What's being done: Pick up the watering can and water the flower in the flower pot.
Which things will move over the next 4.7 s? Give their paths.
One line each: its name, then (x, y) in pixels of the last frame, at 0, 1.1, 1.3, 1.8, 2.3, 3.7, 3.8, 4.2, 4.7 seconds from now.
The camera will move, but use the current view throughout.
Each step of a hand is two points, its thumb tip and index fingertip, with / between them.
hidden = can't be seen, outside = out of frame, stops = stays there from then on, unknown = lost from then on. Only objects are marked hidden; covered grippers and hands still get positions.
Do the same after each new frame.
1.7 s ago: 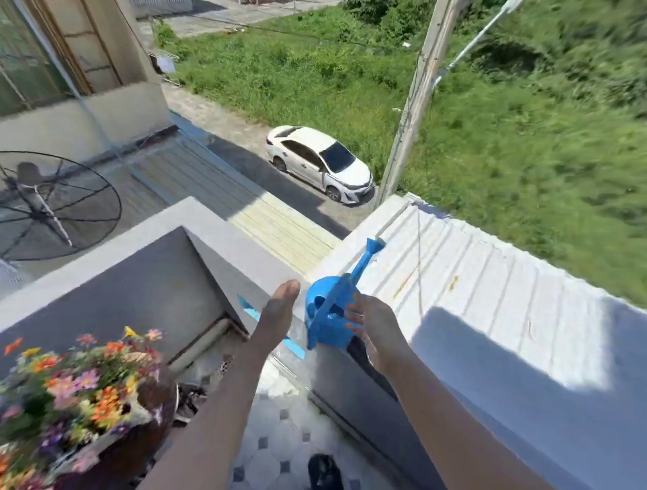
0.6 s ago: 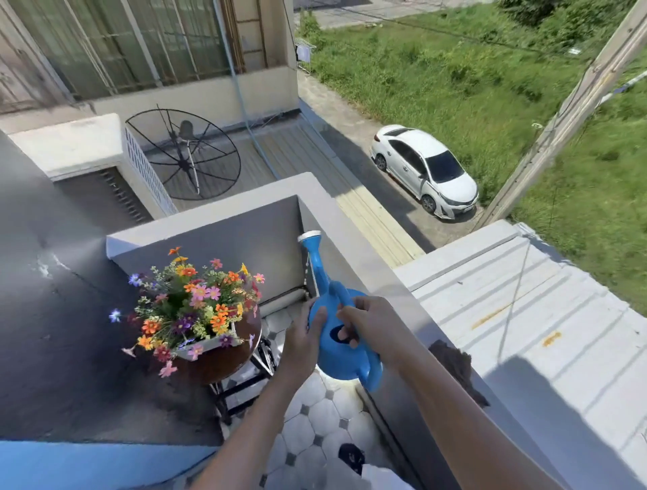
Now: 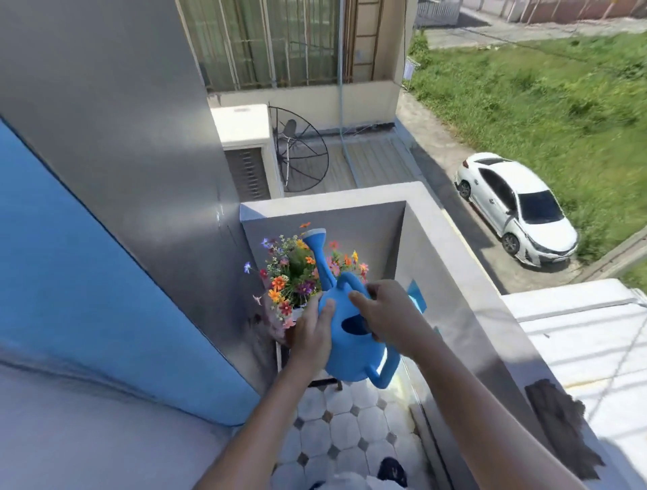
blue watering can: (352, 331) (374, 349) (388, 357) (358, 360) (334, 384) (391, 376) (395, 372) (368, 346) (340, 343)
left hand: (333, 297)/(335, 291) (353, 304)/(360, 315) (367, 309)/(374, 321) (331, 316)/(340, 325) (306, 338)/(313, 339) (367, 326)/(371, 335) (370, 324)/(375, 337) (344, 304)/(350, 316) (312, 301)/(321, 308)
right hand: (353, 292)/(364, 313) (373, 288)/(382, 311) (388, 296)/(398, 318) (351, 297)/(363, 316) (323, 316)/(335, 335) (393, 316)/(395, 332) (394, 310)/(401, 332) (366, 287)/(370, 301) (332, 283)/(339, 298)

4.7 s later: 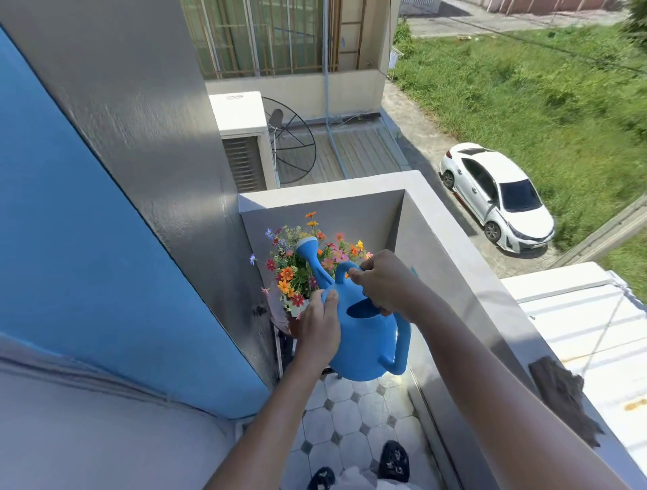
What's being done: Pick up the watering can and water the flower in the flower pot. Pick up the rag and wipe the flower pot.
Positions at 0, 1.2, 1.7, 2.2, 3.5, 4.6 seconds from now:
blue watering can: (361, 329) (477, 306) (526, 299) stops
dark brown rag: (564, 399) (564, 399) (564, 399) (564, 399) (564, 396) (394, 353)
left hand: (333, 289)/(339, 296) (479, 281)/(475, 284) (521, 276)/(524, 282) (518, 273)/(515, 275) (554, 380)/(550, 368) (377, 344)/(378, 336)
right hand: (353, 270)/(360, 285) (506, 278)/(501, 286) (557, 275)/(551, 275) (550, 274)/(542, 277) (567, 423)/(578, 419) (392, 320)/(388, 322)

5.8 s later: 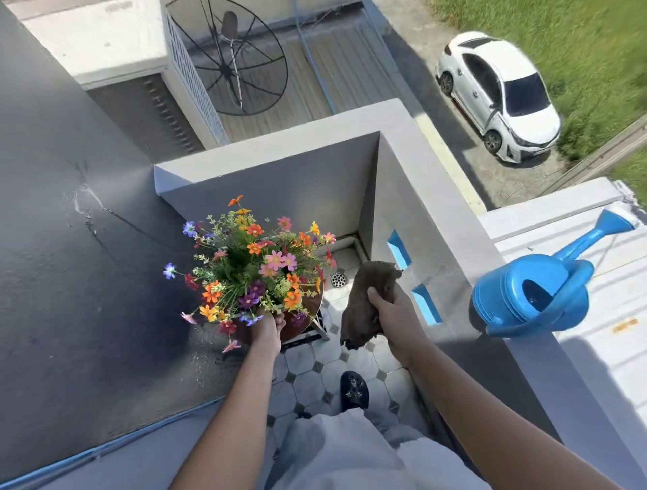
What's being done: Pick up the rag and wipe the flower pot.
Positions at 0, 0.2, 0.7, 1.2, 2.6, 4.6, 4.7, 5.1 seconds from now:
dark brown rag: (364, 303) (358, 293) (338, 248) (316, 280) (318, 256) hidden hidden hidden
white flower pot with colorful flowers: (257, 273) (256, 270) (251, 245) (216, 216) (240, 192) hidden hidden hidden
left hand: (267, 321)/(267, 308) (252, 315)/(261, 303) (226, 309)/(241, 312) (219, 304)/(216, 291) (251, 275)/(254, 273) unknown
right hand: (370, 290)/(367, 281) (363, 284)/(360, 274) (336, 204)/(322, 206) (307, 276)/(299, 288) (324, 227)/(318, 243) unknown

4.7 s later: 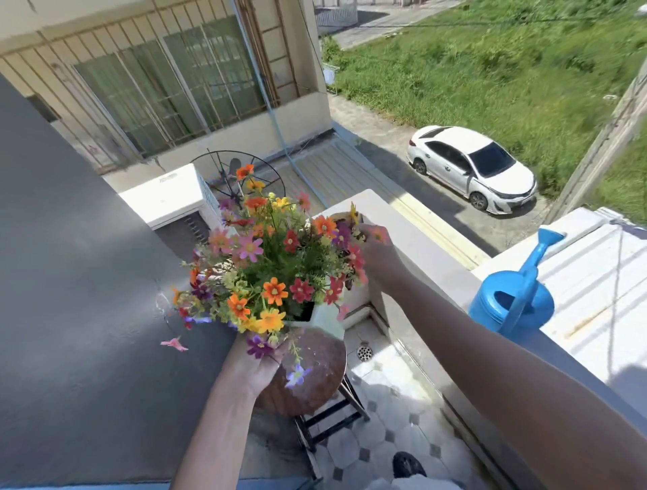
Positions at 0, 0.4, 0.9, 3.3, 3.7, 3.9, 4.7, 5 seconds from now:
dark brown rag: hidden hidden (355, 286) (322, 270) (326, 272) (333, 253) (365, 279) (342, 286)
white flower pot with colorful flowers: hidden hidden (297, 253) hidden hidden hidden (288, 262) (289, 241)

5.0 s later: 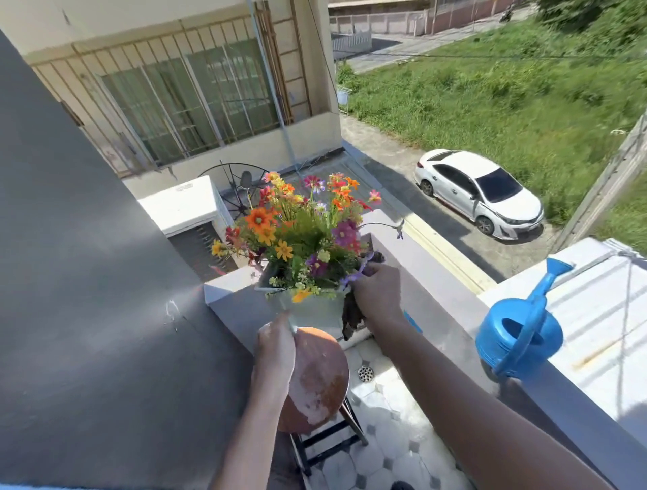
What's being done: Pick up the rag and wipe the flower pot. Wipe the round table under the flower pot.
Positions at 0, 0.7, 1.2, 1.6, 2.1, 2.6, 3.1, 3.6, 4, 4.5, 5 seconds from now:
dark brown rag: (353, 305) (342, 278) (344, 279) (358, 268) (327, 288) (315, 300) (301, 310) (267, 390) (306, 337) (265, 393) (300, 328)
white flower pot with colorful flowers: (303, 258) (280, 264) (275, 257) (278, 254) (265, 257) (246, 267) (234, 273) (219, 275) (217, 275) (214, 273) (215, 279)
left hand: (288, 308)/(306, 334) (302, 315)/(319, 317) (306, 311)/(313, 312) (305, 301)/(312, 306) (297, 308)/(305, 305) (271, 322)/(279, 320) (256, 316)/(262, 311) (243, 311)/(249, 304) (239, 304)/(246, 298) (234, 302)/(241, 297) (236, 304)/(240, 299)
right hand: (346, 280)/(358, 290) (345, 268)/(335, 274) (344, 281)/(339, 286) (360, 265)/(350, 266) (323, 282)/(321, 286) (316, 305)/(312, 308) (300, 314)/(298, 312) (263, 408)/(256, 406) (316, 347)/(308, 340) (265, 410)/(261, 400) (312, 340)/(304, 328)

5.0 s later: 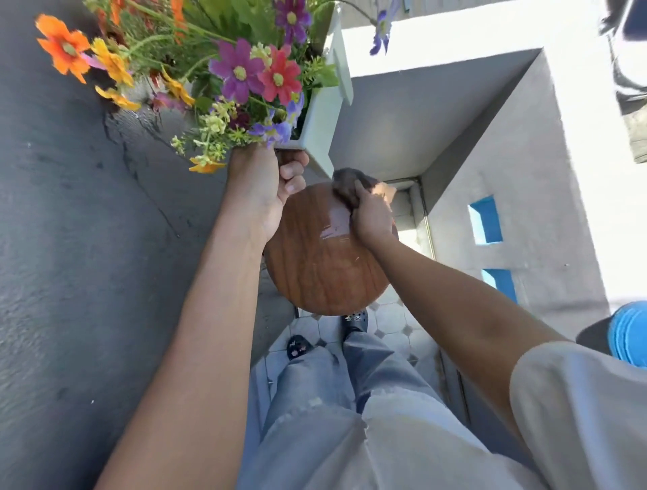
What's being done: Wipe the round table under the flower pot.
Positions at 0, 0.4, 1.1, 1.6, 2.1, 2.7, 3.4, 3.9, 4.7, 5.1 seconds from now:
dark brown rag: (351, 186) (307, 220) (371, 221) (345, 293) (368, 250) (308, 292) (298, 270) (336, 197) (383, 285) (413, 311)
white flower pot with colorful flowers: (233, 71) (241, 82) (257, 124) (257, 124) (247, 126) (249, 122) (232, 93) (241, 99) (299, 197) (326, 241)
left hand: (272, 146)/(285, 145) (278, 154)/(294, 155) (289, 200)/(307, 201) (289, 196)/(310, 198) (287, 198)/(308, 199) (280, 200)/(301, 198) (273, 158)/(290, 151) (274, 172)/(293, 166) (328, 288)/(345, 271) (374, 307)/(391, 305)
right hand: (364, 210)/(357, 187) (291, 243)/(288, 226) (373, 241)/(372, 223) (353, 316)/(336, 287) (381, 248)/(366, 230) (318, 310)/(310, 290) (308, 288)/(301, 267) (341, 215)/(340, 200) (390, 297)/(385, 282) (419, 306)/(416, 296)

